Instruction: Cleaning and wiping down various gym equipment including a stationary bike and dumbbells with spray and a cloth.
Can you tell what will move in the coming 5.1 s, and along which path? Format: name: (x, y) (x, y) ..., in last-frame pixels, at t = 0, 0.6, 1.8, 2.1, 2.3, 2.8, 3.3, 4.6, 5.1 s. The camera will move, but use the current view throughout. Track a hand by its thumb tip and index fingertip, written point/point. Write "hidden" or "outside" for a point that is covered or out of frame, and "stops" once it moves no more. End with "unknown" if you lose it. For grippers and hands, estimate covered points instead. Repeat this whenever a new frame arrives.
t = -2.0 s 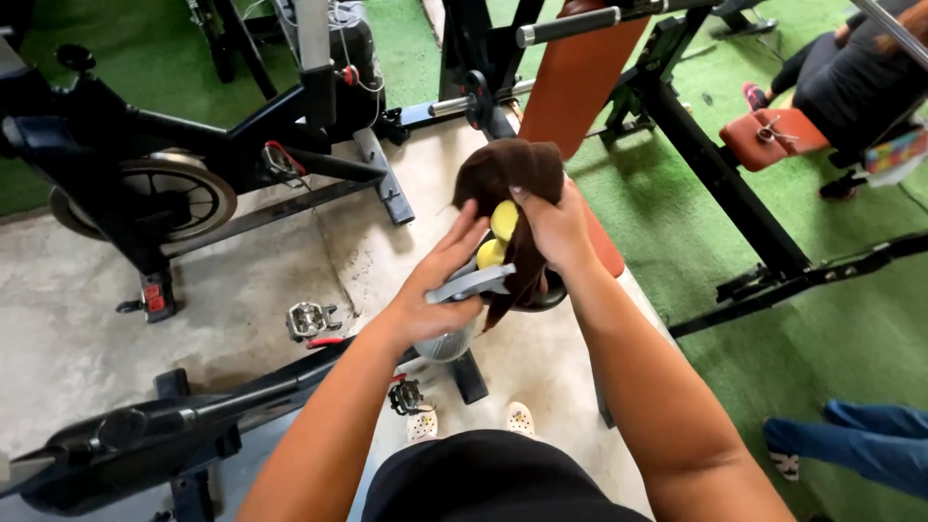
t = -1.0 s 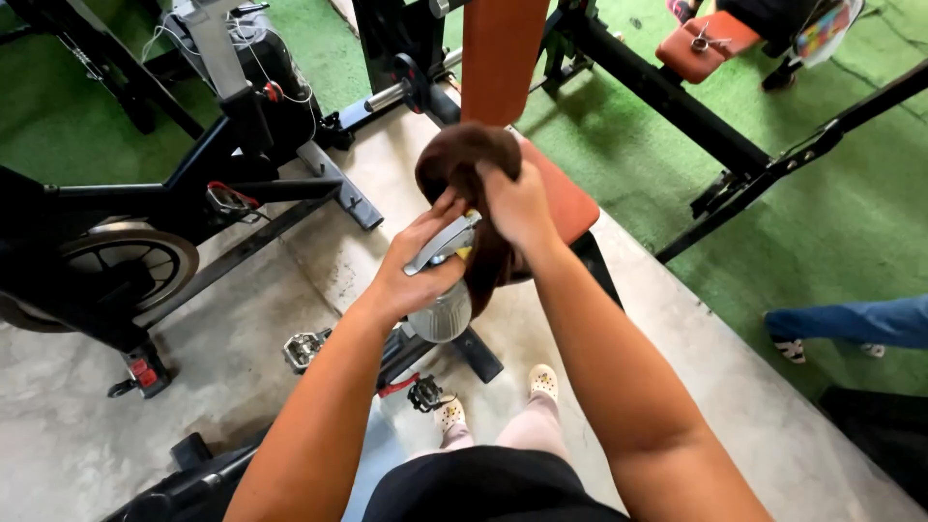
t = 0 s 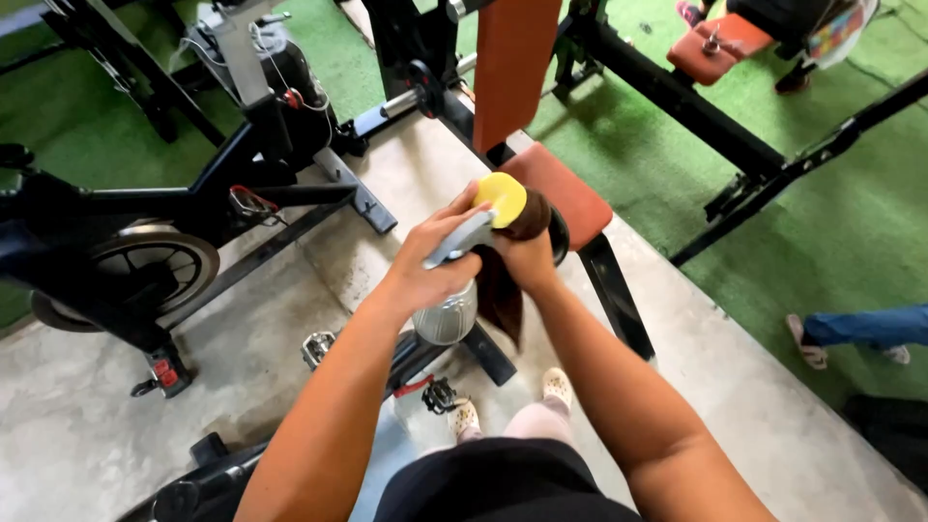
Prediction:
clear spray bottle with grey trigger: (448, 294) (445, 290) (459, 296) (462, 305) (449, 311) (461, 319) (457, 300) (482, 294) (471, 290)
brown cloth: (513, 254) (522, 254) (548, 228) (497, 192) (503, 200) (505, 190) (517, 197) (532, 187) (530, 200)
small yellow dumbbell: (496, 215) (489, 217) (505, 214) (501, 237) (489, 228) (492, 211) (491, 216) (510, 198) (499, 230)
left hand: (466, 259)/(486, 209) (466, 260)/(492, 214) (479, 262)/(498, 201) (477, 267)/(492, 210) (459, 271)/(463, 224) (499, 262)/(497, 238) (478, 248)/(480, 215) (499, 264)/(515, 232) (489, 256)/(501, 230)
right hand: (485, 232)/(493, 198) (509, 241)/(510, 213) (568, 189)/(544, 184) (508, 212)/(495, 169) (493, 188)/(479, 174) (506, 172)/(493, 163) (513, 172)/(499, 164) (552, 166)/(527, 161) (531, 204)/(519, 170)

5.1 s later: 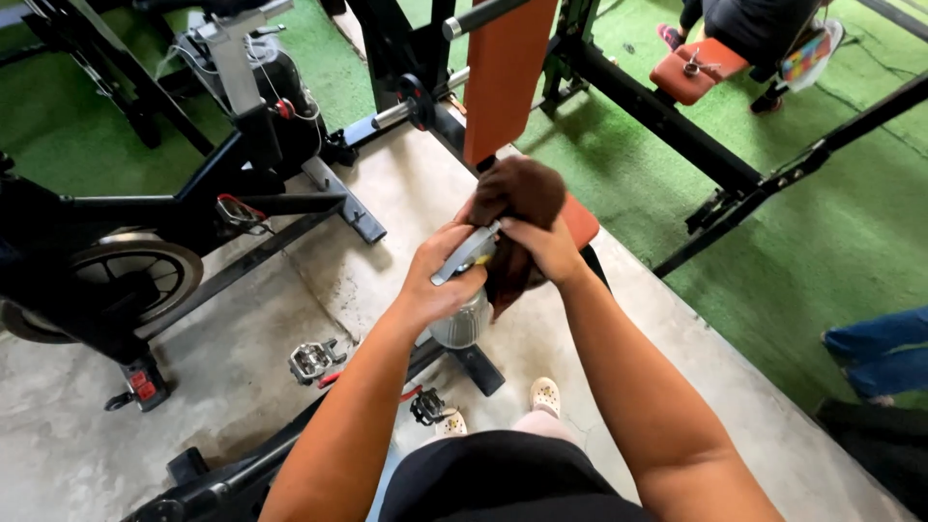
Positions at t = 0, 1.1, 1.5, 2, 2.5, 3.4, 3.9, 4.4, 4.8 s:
clear spray bottle with grey trigger: (460, 302) (444, 323) (446, 324) (451, 333) (462, 327) (451, 370) (438, 331) (455, 325) (451, 317)
brown cloth: (518, 215) (510, 267) (510, 264) (500, 223) (513, 191) (481, 344) (508, 252) (511, 265) (531, 281)
small yellow dumbbell: (487, 244) (494, 236) (495, 234) (486, 257) (497, 226) (502, 279) (498, 226) (483, 234) (490, 239)
left hand: (478, 269)/(490, 244) (466, 293)/(479, 254) (471, 292)/(484, 252) (478, 298)/(489, 267) (490, 301)/(503, 264) (480, 349)/(502, 314) (457, 306)/(476, 269) (479, 299)/(492, 265) (472, 285)/(485, 251)
right hand: (519, 218)/(507, 185) (481, 266)/(492, 222) (484, 256)/(491, 223) (494, 235)/(501, 188) (503, 184)/(497, 177) (508, 256)/(481, 254) (479, 256)/(489, 217) (475, 272)/(480, 239) (516, 290)/(527, 260)

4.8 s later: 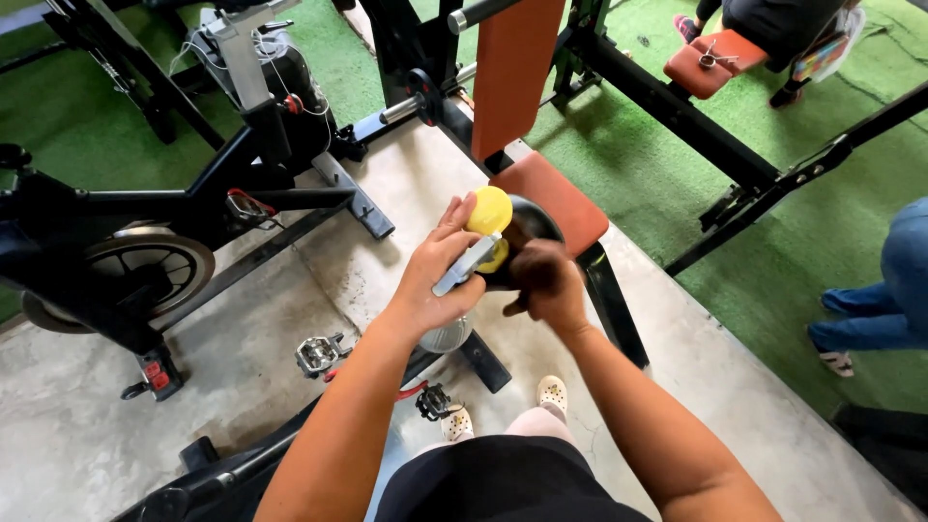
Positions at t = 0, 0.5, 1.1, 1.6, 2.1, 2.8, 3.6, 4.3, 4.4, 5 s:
clear spray bottle with grey trigger: (450, 307) (481, 320) (492, 313) (494, 303) (492, 307) (466, 309) (453, 303) (472, 306) (478, 307) (472, 485)
brown cloth: (534, 273) (490, 201) (524, 211) (494, 182) (533, 188) (523, 246) (508, 238) (524, 235) (522, 243) (443, 359)
small yellow dumbbell: (490, 229) hidden hidden (495, 224) (505, 213) (496, 227) (480, 208) (498, 212) (501, 216) (414, 405)
left hand: (471, 275)/(485, 241) (508, 301)/(517, 265) (497, 289)/(509, 235) (496, 277)/(488, 203) (505, 282)/(513, 212) (480, 281)/(488, 207) (469, 272)/(490, 204) (490, 274)/(494, 205) (494, 275)/(489, 205) (474, 455)/(408, 446)
right hand: (519, 282)/(530, 251) (481, 224)/(486, 197) (507, 227)/(495, 186) (493, 200)/(484, 189) (529, 164)/(516, 163) (512, 241)/(501, 226) (478, 277)/(492, 210) (490, 262)/(498, 209) (490, 263)/(487, 212) (441, 387)/(406, 360)

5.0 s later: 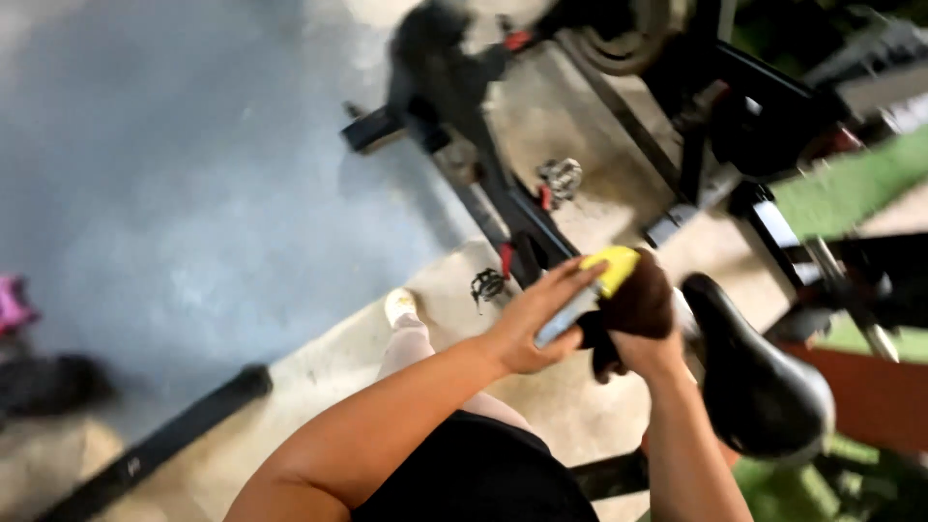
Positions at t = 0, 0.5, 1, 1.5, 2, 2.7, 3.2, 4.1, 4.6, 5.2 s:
clear spray bottle with grey trigger: (551, 331) (267, 296) (90, 290) outside outside outside outside outside outside outside
brown cloth: (635, 304) (374, 215) (216, 188) (40, 111) outside outside outside outside outside outside
small yellow dumbbell: (609, 274) (298, 211) (105, 208) outside outside outside outside outside stops
left hand: (573, 333)/(605, 269) (285, 266)/(246, 202) (103, 269)/(30, 212) outside outside outside outside outside outside outside
right hand: (605, 302)/(631, 266) (350, 231)/(345, 209) (198, 183)/(205, 190) outside/(45, 140) outside outside outside outside/(1, 233) outside outside

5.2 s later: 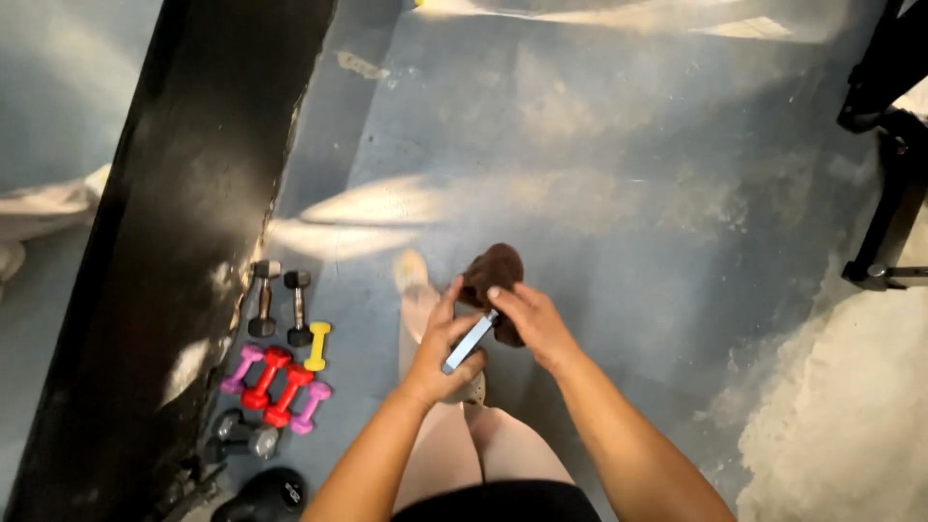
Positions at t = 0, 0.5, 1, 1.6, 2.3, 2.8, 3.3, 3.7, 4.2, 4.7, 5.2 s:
clear spray bottle with grey trigger: (464, 368) (418, 159) outside (428, 18) outside outside (547, 2) (698, 69) (864, 353) outside outside
brown cloth: (494, 284) (443, 63) outside (457, 42) outside outside (573, 49) (677, 204) (754, 414) outside outside
small yellow dumbbell: hidden outside outside outside outside outside (579, 68) (695, 218) (770, 450) outside outside
left hand: (477, 359)/(483, 315) (440, 159)/(457, 128) outside (435, 16)/(435, 5) outside outside (563, 10)/(579, 9) (687, 91)/(714, 126) (859, 380)/(866, 432) outside outside
right hand: (497, 291)/(487, 295) (451, 105)/(450, 108) (483, 40)/outside (452, 65)/(465, 58) outside outside (555, 48)/(587, 64) (690, 178)/(709, 213) (790, 420)/(784, 460) outside outside

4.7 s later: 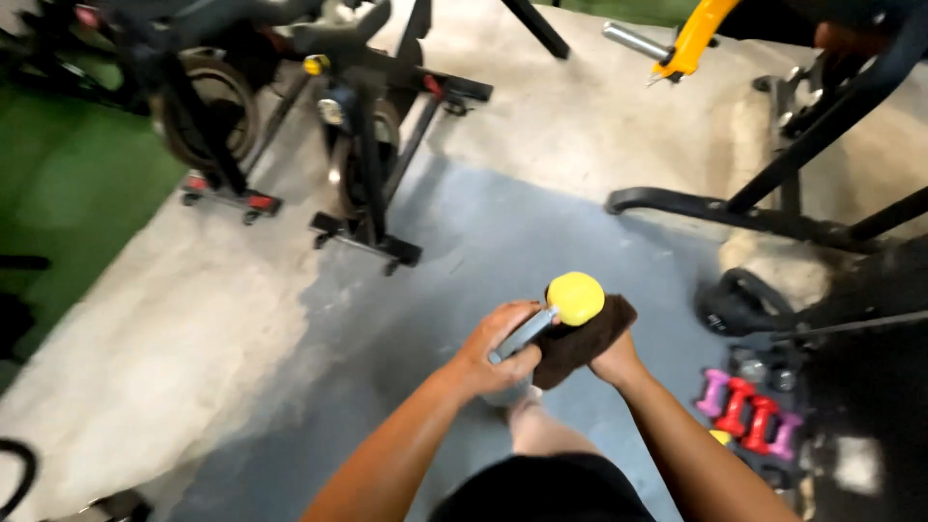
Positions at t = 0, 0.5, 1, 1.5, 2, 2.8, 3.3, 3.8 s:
clear spray bottle with grey trigger: (512, 365) (595, 121) outside outside outside outside outside outside
brown cloth: (580, 341) (644, 129) outside outside outside outside outside outside
small yellow dumbbell: (574, 304) (636, 108) outside outside outside outside outside outside
left hand: (530, 355)/(550, 323) (613, 113)/(622, 79) outside outside outside outside outside outside
right hand: (556, 328)/(559, 311) (620, 120)/(626, 99) outside outside outside outside outside outside

